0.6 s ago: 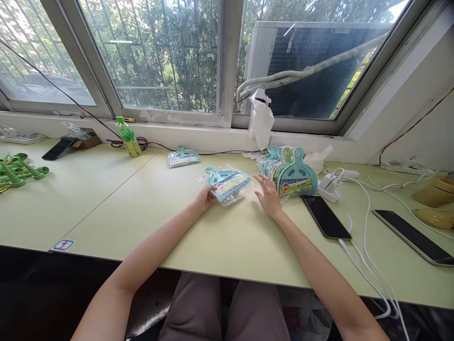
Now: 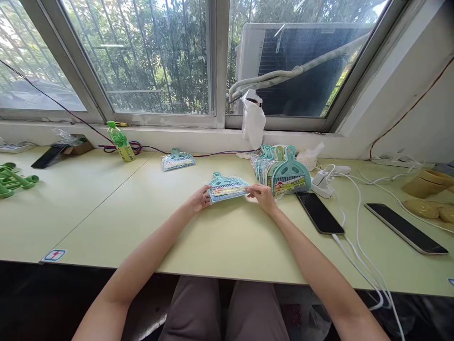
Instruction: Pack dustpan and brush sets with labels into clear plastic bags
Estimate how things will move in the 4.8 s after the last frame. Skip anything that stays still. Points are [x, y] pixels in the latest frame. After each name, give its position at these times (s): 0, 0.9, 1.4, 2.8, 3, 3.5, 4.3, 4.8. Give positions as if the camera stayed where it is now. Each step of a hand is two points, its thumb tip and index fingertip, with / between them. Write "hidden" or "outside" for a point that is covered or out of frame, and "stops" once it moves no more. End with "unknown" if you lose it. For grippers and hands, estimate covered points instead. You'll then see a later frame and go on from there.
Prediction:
bagged teal dustpan and brush set: [228, 189] [232, 187] [235, 179] [230, 181] [230, 181] [230, 182] [244, 174] [293, 184]
left hand: [214, 187]/[215, 189] [225, 200]/[221, 186] [229, 199]/[229, 184] [218, 188]/[215, 186] [218, 188]/[215, 186] [218, 188]/[215, 187] [231, 194]/[225, 187] [291, 207]/[284, 196]
right hand: [249, 189]/[245, 189] [247, 189]/[246, 182] [251, 187]/[250, 183] [242, 192]/[244, 183] [242, 192]/[244, 183] [242, 192]/[244, 183] [258, 185]/[259, 179] [304, 184]/[306, 179]

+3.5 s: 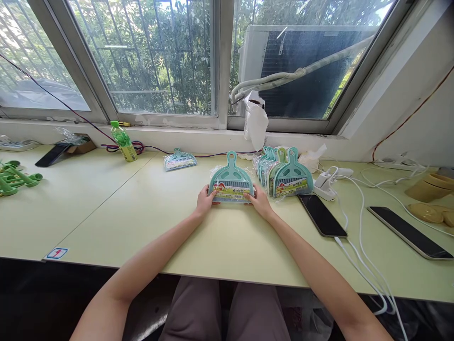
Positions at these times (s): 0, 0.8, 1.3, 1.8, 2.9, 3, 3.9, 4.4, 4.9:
bagged teal dustpan and brush set: [231, 183] [248, 174] [298, 186] [299, 176] [295, 176] stops
left hand: [219, 189]/[216, 187] [233, 195]/[226, 188] [292, 209]/[286, 197] [282, 198]/[282, 189] [286, 203]/[290, 202] [284, 201]/[288, 199] [277, 195]/[278, 190] [272, 196]/[275, 188] [277, 194]/[281, 188]
right hand: [244, 193]/[246, 184] [260, 186]/[261, 180] [306, 186]/[308, 181] [312, 186]/[311, 183] [313, 186]/[312, 187] [314, 186]/[312, 186] [294, 187]/[296, 187] [283, 185]/[291, 186] [291, 182]/[291, 187]

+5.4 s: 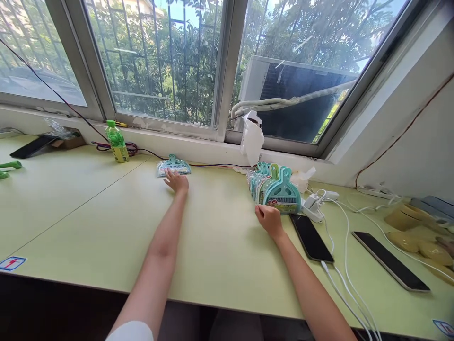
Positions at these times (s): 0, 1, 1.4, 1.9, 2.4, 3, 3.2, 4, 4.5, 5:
teal dustpan: [174, 167] [225, 201] [224, 205] [223, 205] [223, 199] [226, 203] [227, 202] [225, 207] stops
colorful paper label: [175, 170] [207, 201] [222, 215] [222, 212] [224, 205] [225, 210] [227, 210] [223, 210] stops
clear plastic bag: [174, 168] [225, 201] [224, 207] [223, 207] [223, 202] [226, 205] [228, 205] [224, 207] [222, 205] [219, 205]
left hand: [182, 177]/[178, 171] [225, 218]/[227, 214] [212, 206]/[205, 194] [213, 206]/[203, 192] [208, 200]/[201, 191] [214, 202]/[205, 190] [215, 203]/[213, 193] [211, 198]/[210, 197] [208, 198]/[203, 198] [205, 194]/[201, 196]
right hand: [257, 207]/[260, 217] [228, 222]/[225, 206] [231, 222]/[226, 216] [236, 214]/[226, 217] [233, 215]/[232, 219] [235, 216]/[230, 211] [237, 215]/[229, 209] [233, 218]/[227, 214] stops

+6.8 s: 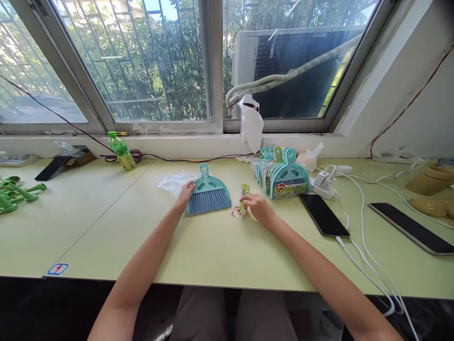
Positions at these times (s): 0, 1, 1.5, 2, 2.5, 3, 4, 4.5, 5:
teal dustpan: [209, 193] [209, 191] [243, 196] [247, 197] [220, 187] [204, 209] [196, 205] stops
teal hand brush: [209, 194] [210, 192] [218, 198] [227, 204] [240, 213] [243, 219] [235, 201] stops
colorful paper label: [242, 203] [252, 192] hidden hidden hidden hidden [252, 197] stops
left hand: [200, 183]/[199, 184] [197, 182]/[199, 182] [230, 210]/[238, 200] [236, 217]/[246, 204] [202, 187]/[208, 177] [195, 194]/[196, 193] [191, 189]/[191, 192] [150, 183]/[158, 188] [155, 181]/[162, 187]
right hand: [247, 202]/[244, 210] [248, 205]/[243, 198] [245, 199]/[246, 205] [244, 199]/[247, 193] [238, 200]/[242, 202] [229, 205]/[236, 207] [260, 186]/[256, 185] [269, 187]/[263, 184] [264, 188]/[259, 187]

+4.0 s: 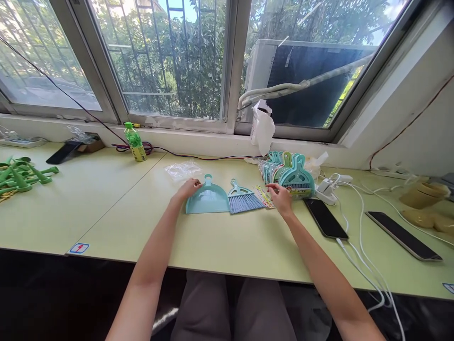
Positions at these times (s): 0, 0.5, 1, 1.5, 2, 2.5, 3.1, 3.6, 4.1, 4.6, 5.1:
teal dustpan: [208, 199] [209, 197] [209, 197] [209, 197] [209, 197] [209, 197] [208, 198] [208, 198] [216, 193] [242, 203] [240, 203]
teal hand brush: [243, 198] [243, 198] [243, 198] [243, 198] [243, 198] [243, 198] [239, 198] [243, 211] [242, 200] [237, 207] [239, 203]
left hand: [202, 184]/[201, 187] [165, 174]/[171, 180] [169, 173]/[175, 179] [171, 172]/[176, 179] [175, 172]/[179, 179] [179, 172]/[182, 179] unknown
right hand: [270, 186]/[266, 185] [278, 187]/[272, 184] [274, 188]/[268, 187] [270, 190]/[264, 189] [267, 192]/[262, 192] [264, 193]/[260, 193] [238, 189]/[242, 190] [235, 199]/[239, 200] [239, 188]/[241, 189] [232, 196]/[233, 195] [229, 196]/[229, 194]

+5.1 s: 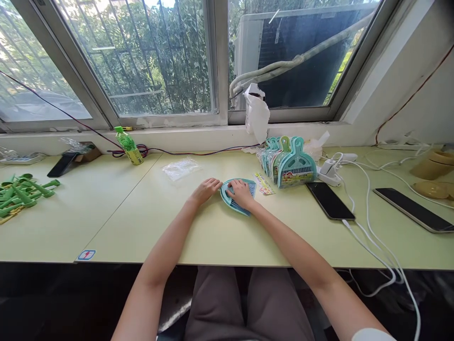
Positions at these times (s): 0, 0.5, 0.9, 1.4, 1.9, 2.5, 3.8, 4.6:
teal dustpan: [239, 196] [240, 195] [239, 194] [239, 193] [240, 196] [218, 184] [224, 186] [221, 182]
teal hand brush: [238, 196] [239, 195] [239, 194] [239, 193] [239, 197] [218, 185] [224, 187] [222, 182]
colorful paper label: [265, 184] [265, 184] [265, 184] [265, 184] [265, 184] [271, 189] [251, 189] [244, 182]
left hand: [214, 187]/[222, 186] [213, 188]/[223, 184] [213, 187]/[222, 183] [214, 188]/[222, 184] [221, 175]/[223, 170] [210, 177]/[209, 174] [216, 180]/[201, 165] [216, 182]/[208, 173]
right hand: [228, 189]/[228, 188] [228, 188]/[228, 187] [229, 188]/[226, 180] [228, 189]/[225, 180] [232, 183]/[233, 174] [253, 180]/[254, 171] [246, 185]/[247, 180] [239, 176]/[245, 163]

